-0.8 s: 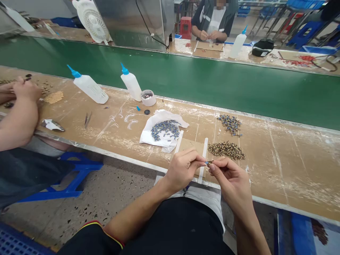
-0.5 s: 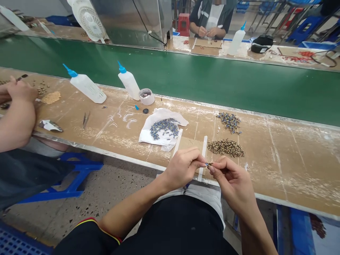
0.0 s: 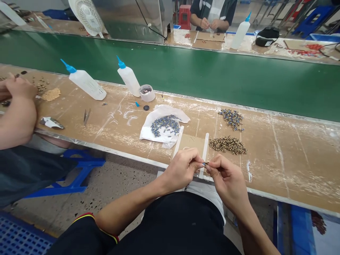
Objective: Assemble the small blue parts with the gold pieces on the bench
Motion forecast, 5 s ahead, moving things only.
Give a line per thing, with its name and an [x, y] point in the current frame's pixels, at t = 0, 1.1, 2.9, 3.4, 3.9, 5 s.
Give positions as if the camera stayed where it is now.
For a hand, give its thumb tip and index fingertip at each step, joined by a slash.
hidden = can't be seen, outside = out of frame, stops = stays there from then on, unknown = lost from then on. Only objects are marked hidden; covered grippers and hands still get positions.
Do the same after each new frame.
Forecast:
right hand: [208, 166]/[211, 175] [210, 165]/[210, 171] [257, 146]/[252, 145] [255, 147]/[249, 147] [253, 154]/[249, 155] [188, 152]/[185, 153]

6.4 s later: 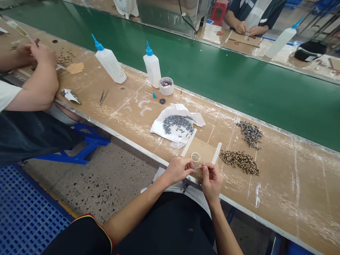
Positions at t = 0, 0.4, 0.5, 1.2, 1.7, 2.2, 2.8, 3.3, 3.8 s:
small blue part: [193, 169] [194, 169] [193, 169] hidden hidden hidden [207, 172] [208, 172] [211, 175]
small gold piece: hidden hidden hidden hidden hidden [237, 172] [214, 172] [212, 172] [214, 175]
thin wooden glue pick: [198, 167] [198, 167] [198, 167] [225, 160] hidden hidden hidden hidden hidden
left hand: [195, 171]/[192, 170] [195, 171]/[192, 170] [195, 172]/[192, 170] [191, 176]/[188, 175] [197, 180]/[193, 178] [199, 180]/[197, 178] [205, 172]/[207, 175] [206, 170]/[209, 174] [206, 170]/[206, 178]
right hand: [205, 168]/[202, 166] [203, 168]/[201, 167] [204, 168]/[202, 167] [227, 164]/[226, 159] [233, 165]/[233, 166] [238, 174]/[236, 173] [215, 175]/[214, 173] [213, 176]/[211, 175] [215, 178]/[216, 185]

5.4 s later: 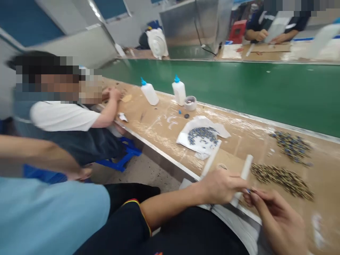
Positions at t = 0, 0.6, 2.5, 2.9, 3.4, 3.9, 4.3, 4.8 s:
small gold piece: [252, 191] [256, 191] [246, 198] [247, 187] [246, 187] [249, 193] [249, 195] hidden
left hand: [245, 193]/[243, 194] [240, 185]/[240, 193] [238, 200]/[244, 202] [241, 187]/[240, 193] [244, 184]/[237, 198] [252, 183]/[237, 198] [249, 185]/[239, 205] [205, 140]/[206, 140]
right hand: [252, 198]/[252, 198] [254, 193]/[256, 201] [248, 202]/[250, 204] [247, 194]/[246, 189] [247, 196]/[248, 183] [246, 196]/[243, 193] [245, 197]/[242, 194] [327, 179]/[327, 184]

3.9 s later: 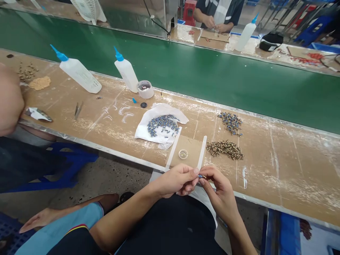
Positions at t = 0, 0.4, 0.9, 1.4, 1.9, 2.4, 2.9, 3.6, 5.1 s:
small blue part: hidden hidden hidden hidden hidden [169, 149] [173, 157] [183, 167] [183, 168]
thin wooden glue pick: hidden hidden hidden hidden hidden [185, 154] [183, 153] [192, 159] [189, 162]
left hand: [204, 168]/[194, 185] [203, 169]/[197, 189] [165, 133]/[166, 133] [167, 133]/[168, 127] [167, 133]/[169, 133] [171, 151]/[171, 153] [172, 156]/[173, 155] [184, 168]/[184, 167] [184, 169]/[183, 169]
right hand: [202, 179]/[199, 178] [201, 180]/[199, 178] [248, 145]/[249, 148] [247, 141]/[248, 139] [257, 167]/[257, 165] [188, 156]/[186, 154] [186, 153]/[183, 154] [199, 157]/[198, 157] [195, 161]/[194, 160]

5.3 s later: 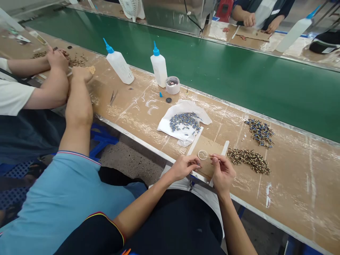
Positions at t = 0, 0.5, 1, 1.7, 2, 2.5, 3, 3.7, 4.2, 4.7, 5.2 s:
small blue part: [200, 166] [200, 165] [200, 165] [205, 166] [211, 163] [215, 167] [215, 172] [215, 176] [224, 172] [225, 176] [223, 179]
small gold piece: hidden hidden hidden hidden [239, 166] [219, 166] [219, 171] [218, 176] [228, 172] [229, 174] [226, 178]
left hand: [201, 167]/[201, 167] [200, 166]/[200, 166] [200, 166]/[200, 166] [205, 167]/[204, 167] [210, 166]/[213, 165] [214, 168]/[215, 170] [210, 168]/[212, 174] [206, 175]/[209, 182] [220, 173]/[221, 174] [223, 174]/[220, 179] [219, 173]/[218, 182]
right hand: [215, 159]/[212, 158] [240, 164]/[237, 161] [241, 170]/[236, 165] [242, 169]/[242, 170] [240, 170]/[240, 166] [220, 169]/[220, 169] [219, 175]/[219, 179] [217, 180]/[219, 187] [227, 177]/[228, 178] [229, 180]/[229, 177] [227, 181]/[227, 187]

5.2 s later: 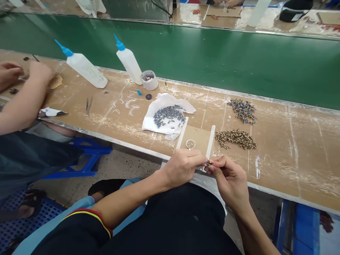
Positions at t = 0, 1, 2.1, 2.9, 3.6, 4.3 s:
small blue part: hidden hidden hidden hidden [180, 149] [189, 156]
thin wooden glue pick: hidden hidden hidden hidden [188, 144] [198, 145]
left hand: [201, 160]/[204, 168] [208, 163]/[205, 173] [197, 161]/[200, 165] [175, 124]/[177, 124] [179, 151]/[181, 150] [190, 158]/[190, 158]
right hand: [211, 166]/[212, 172] [211, 166]/[210, 166] [207, 164]/[206, 169] [236, 122]/[237, 119] [191, 145]/[187, 145] [206, 145]/[204, 145]

